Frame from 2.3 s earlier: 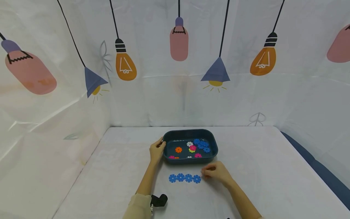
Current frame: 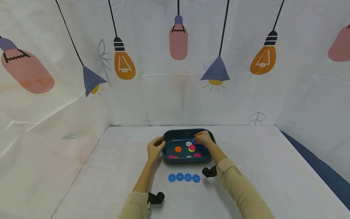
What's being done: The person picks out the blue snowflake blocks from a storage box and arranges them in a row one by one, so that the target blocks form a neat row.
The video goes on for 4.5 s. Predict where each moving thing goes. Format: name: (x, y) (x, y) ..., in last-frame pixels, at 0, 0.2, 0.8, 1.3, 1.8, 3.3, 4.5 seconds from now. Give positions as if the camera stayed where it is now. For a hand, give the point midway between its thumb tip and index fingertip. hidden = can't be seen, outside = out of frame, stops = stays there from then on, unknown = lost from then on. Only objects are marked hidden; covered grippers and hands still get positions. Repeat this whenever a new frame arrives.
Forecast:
blue snowflake block: (194, 141) (189, 142) (184, 142) (174, 143) (167, 143) (185, 138) (211, 157)
white snowflake block: (189, 144) (186, 145) (185, 145) (176, 148) (170, 150) stops
orange snowflake block: (178, 149) (178, 149) (178, 149) (172, 153) (170, 155) stops
right hand: (195, 139) (191, 140) (188, 141) (178, 142) (169, 142) (188, 138) (216, 158)

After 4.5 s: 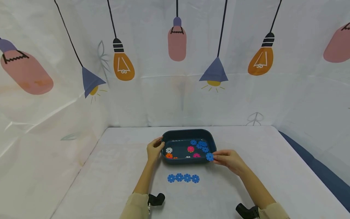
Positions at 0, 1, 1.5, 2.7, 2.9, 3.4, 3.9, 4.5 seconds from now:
blue snowflake block: (209, 157) (208, 175) (206, 176) (202, 176) stops
right hand: (214, 158) (213, 176) (210, 177) (207, 178) (208, 178) (207, 159) (197, 139) (196, 139)

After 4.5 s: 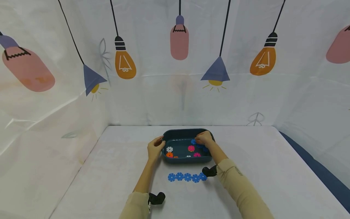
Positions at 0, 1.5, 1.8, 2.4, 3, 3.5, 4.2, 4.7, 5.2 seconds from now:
blue snowflake block: (194, 142) (172, 142) (168, 143) (166, 143) (175, 139) (189, 142) (211, 150) (219, 164) (217, 172)
right hand: (197, 139) (175, 142) (170, 143) (166, 143) (178, 140) (193, 142) (217, 152) (224, 166) (222, 173)

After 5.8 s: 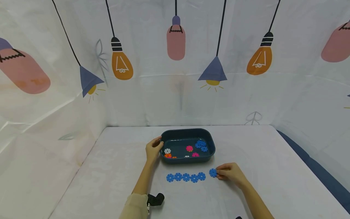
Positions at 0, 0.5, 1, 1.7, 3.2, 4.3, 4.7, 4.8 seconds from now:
blue snowflake block: (198, 145) (198, 145) (198, 145) (198, 145) (198, 145) (194, 144) (189, 145) (188, 145)
right hand: (218, 173) (215, 175) (214, 175) (213, 175) (200, 134) (193, 135) (189, 138) (187, 138)

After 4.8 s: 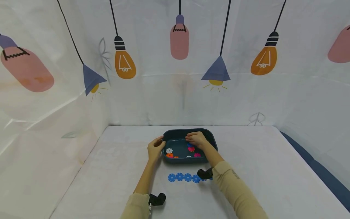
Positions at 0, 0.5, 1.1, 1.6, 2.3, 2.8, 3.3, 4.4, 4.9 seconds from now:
blue snowflake block: (190, 145) (188, 145) (173, 146) (167, 149) (173, 147) (178, 145) (194, 143) (224, 157) (223, 169)
right hand: (189, 137) (191, 140) (175, 143) (167, 148) (167, 148) (180, 145) (198, 143) (229, 159) (228, 170)

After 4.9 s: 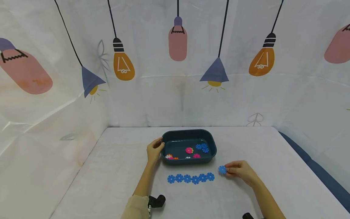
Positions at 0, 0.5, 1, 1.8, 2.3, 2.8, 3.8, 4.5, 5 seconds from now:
blue snowflake block: (222, 170) (221, 174) (219, 175) (218, 176) (218, 176) (218, 176) hidden hidden hidden
blue snowflake block: (199, 147) (199, 147) (199, 147) (199, 147) (199, 147) (199, 147) hidden (184, 145) (172, 145)
right hand: (227, 170) (226, 175) (224, 177) (224, 173) (211, 145) (198, 137) (185, 140) (187, 143) (175, 145)

